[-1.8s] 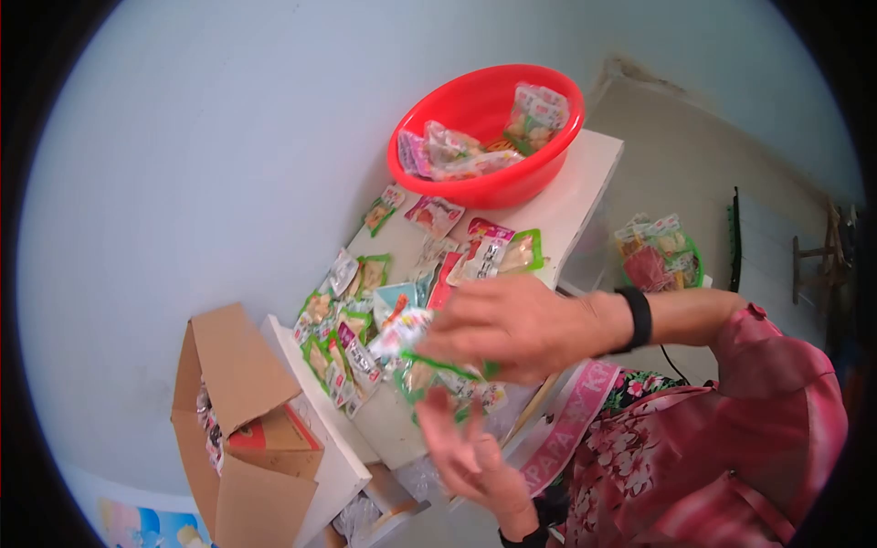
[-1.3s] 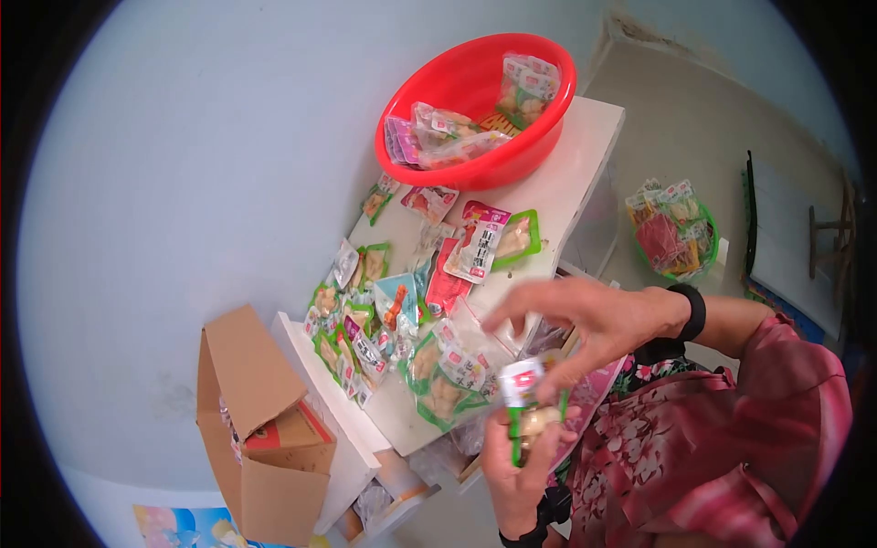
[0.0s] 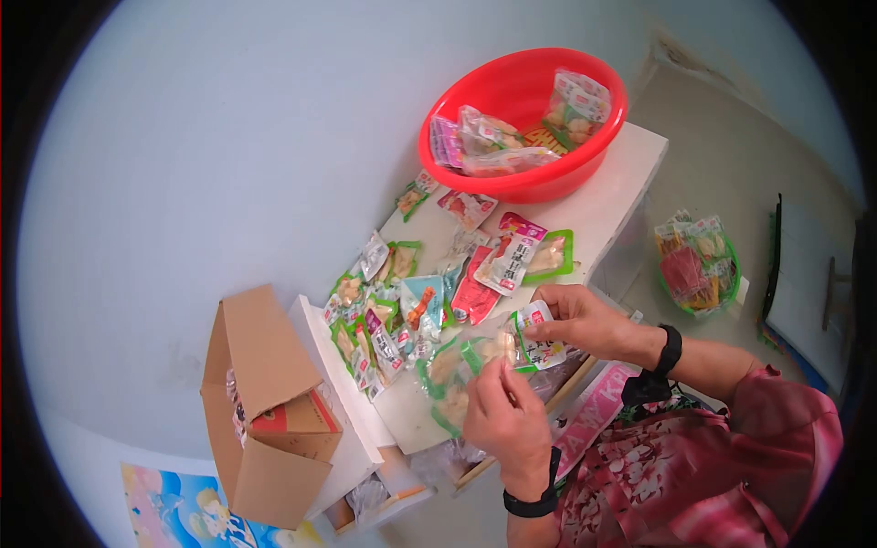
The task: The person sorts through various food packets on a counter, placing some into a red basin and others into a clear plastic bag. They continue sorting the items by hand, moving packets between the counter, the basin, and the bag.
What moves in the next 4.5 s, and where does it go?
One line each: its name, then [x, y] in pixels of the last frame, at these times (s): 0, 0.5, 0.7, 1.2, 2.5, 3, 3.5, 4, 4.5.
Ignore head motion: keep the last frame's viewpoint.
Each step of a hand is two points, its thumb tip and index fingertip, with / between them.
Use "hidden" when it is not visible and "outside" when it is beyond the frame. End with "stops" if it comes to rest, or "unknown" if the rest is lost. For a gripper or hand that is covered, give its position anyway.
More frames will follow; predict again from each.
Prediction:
green and white packet of round snacks: [510, 342] [450, 362] [449, 357] [451, 353] [460, 382] [466, 354] [486, 353] [485, 358] [478, 358]
clear zip bag with round snack packets: [469, 370] [478, 370] [482, 360] [490, 347] [444, 378] [431, 362] [455, 367] [456, 365] [437, 365]
left hand: [505, 364]/[498, 360] [535, 361]/[526, 352] [499, 386]/[473, 371] [494, 370]/[457, 351] [485, 394]/[424, 372] [477, 387]/[440, 372] [490, 397]/[457, 369] [445, 390]/[427, 370] [368, 413]/[380, 390]
right hand: [527, 335]/[525, 327] [461, 355]/[468, 349] [476, 338]/[463, 333] [524, 320]/[525, 271] [407, 383]/[345, 395] [495, 400]/[458, 306] [500, 386]/[471, 355] [450, 356]/[444, 347] [418, 317]/[419, 323]

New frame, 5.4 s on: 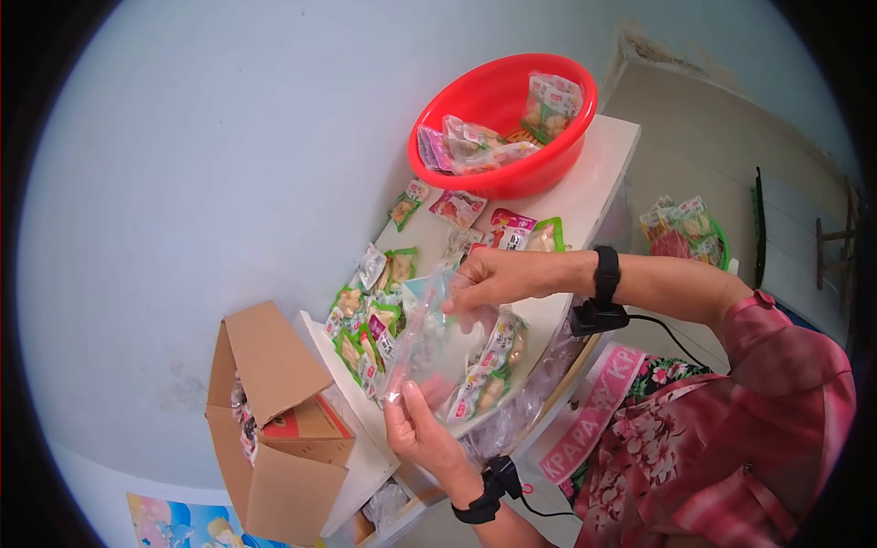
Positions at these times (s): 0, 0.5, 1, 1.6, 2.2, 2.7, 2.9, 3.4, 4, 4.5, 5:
green and white packet of round snacks: [502, 342] [500, 338] [481, 356] [486, 299] [549, 109] [548, 122] stops
clear zip bag with round snack packets: [459, 349] [473, 358] [470, 378] [453, 304] [536, 98] [535, 119] stops
clear zip bag: hidden hidden hidden hidden hidden hidden hidden hidden [463, 490] [496, 450] [520, 411]
left hand: [412, 385]/[399, 369] [484, 386]/[412, 355] [488, 395]/[438, 377] [494, 395]/[434, 375] [496, 396]/[437, 376] [493, 396]/[445, 374] [474, 400]/[435, 379] [495, 453]/[478, 444] [433, 513]/[434, 502] [439, 479]/[452, 471] [478, 437]/[480, 433]
right hand: [447, 313]/[473, 326] [481, 327]/[493, 317] [484, 379]/[465, 353] [443, 280]/[454, 271] [528, 65]/[534, 65] [539, 86]/[533, 77] [524, 118]/[512, 118] [568, 365]/[560, 364] [560, 384]/[550, 379] [522, 373]/[510, 380] [527, 315]/[532, 323]

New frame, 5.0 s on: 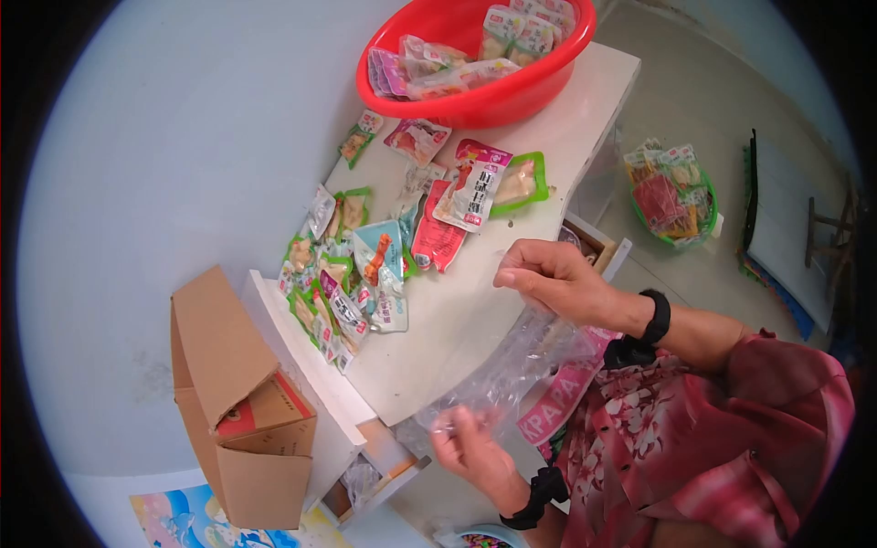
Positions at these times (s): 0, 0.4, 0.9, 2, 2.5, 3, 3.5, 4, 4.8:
clear zip bag: [493, 370] [472, 352] [426, 339] [433, 317] [433, 317] [433, 317] [442, 317] [428, 331] [428, 325]
green and white packet of pale strips: hidden hidden hidden hidden [316, 274] [348, 259] [495, 286] [498, 297] [561, 256]
left hand: [448, 416]/[450, 409] [407, 427]/[419, 411] [387, 416]/[351, 414] [448, 346]/[422, 329] [448, 345]/[422, 328] [445, 345]/[423, 330] [452, 341]/[428, 329] [491, 318]/[452, 312] [479, 339]/[470, 339]
right hand: [502, 279]/[508, 287] [497, 310]/[482, 293] [462, 296]/[458, 273] [315, 271]/[320, 245] [331, 279]/[322, 263] [362, 247]/[341, 223] [538, 264]/[533, 240] [505, 304]/[463, 249] [569, 238]/[565, 235]

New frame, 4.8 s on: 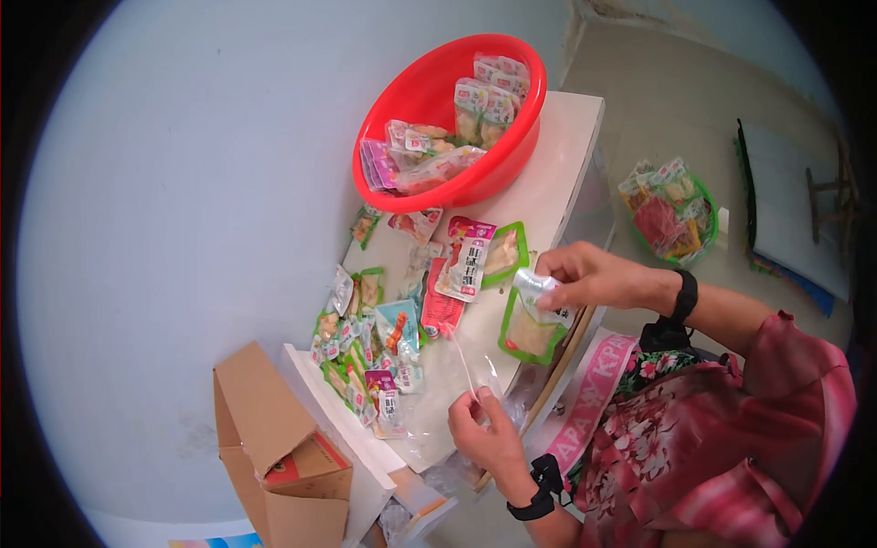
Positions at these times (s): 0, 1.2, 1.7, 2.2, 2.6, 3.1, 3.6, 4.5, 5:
clear zip bag: [445, 384] [443, 393] [434, 394] [436, 393] [435, 393] [430, 405] [430, 405] [438, 403] [462, 378]
green and white packet of pale strips: [534, 321] [460, 380] [437, 393] [433, 397] [433, 396] [432, 401] [435, 399] [439, 396] [444, 406]
green and white packet of pale strips: [502, 253] [502, 253] [502, 253] [496, 260] [494, 251] [475, 302] [462, 393] [509, 347] [461, 368]
left hand: [483, 393]/[476, 394] [492, 382]/[484, 370] [472, 389]/[465, 377] [466, 390]/[469, 382] [466, 393]/[471, 383] [472, 416]/[449, 411] [498, 408]/[494, 395] [490, 401]/[484, 399] [533, 370]/[527, 364]
right hand: [540, 304]/[539, 299] [492, 376]/[497, 370] [490, 391]/[483, 386] [530, 267]/[498, 255] [516, 247]/[503, 244] [518, 264]/[515, 273] [522, 378]/[511, 365] [535, 334]/[530, 322] [484, 372]/[484, 353]

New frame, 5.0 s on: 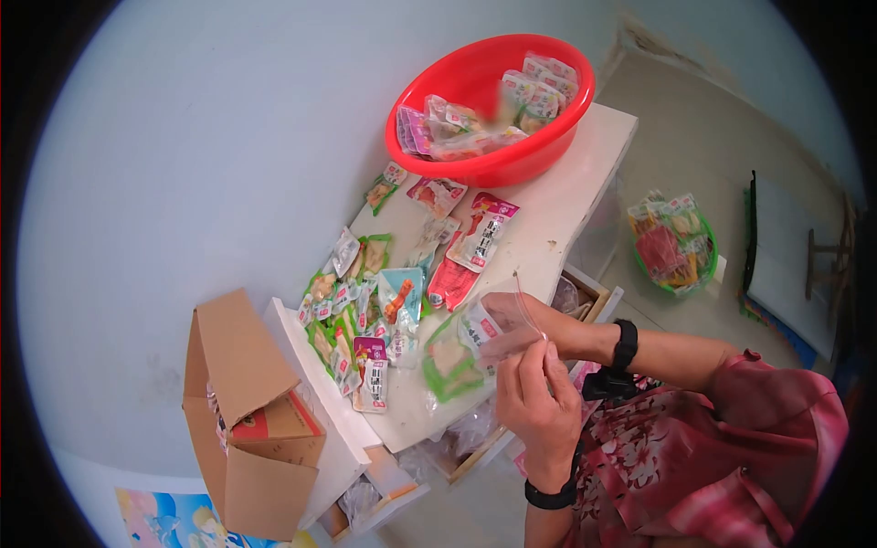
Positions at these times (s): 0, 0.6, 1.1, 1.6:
clear zip bag: [477, 345] [459, 355] [466, 355] [478, 342]
green and white packet of pale strips: [452, 373] [471, 378] [477, 380] [488, 348]
green and white packet of pale strips: [466, 342] [436, 346] [436, 353] [450, 356]
left hand: [548, 348]/[544, 341] [445, 393]/[402, 386] [442, 383]/[399, 371] [440, 364]/[407, 343]
right hand: [490, 349]/[494, 329] [473, 347]/[475, 312] [488, 362]/[455, 321] [472, 333]/[454, 335]

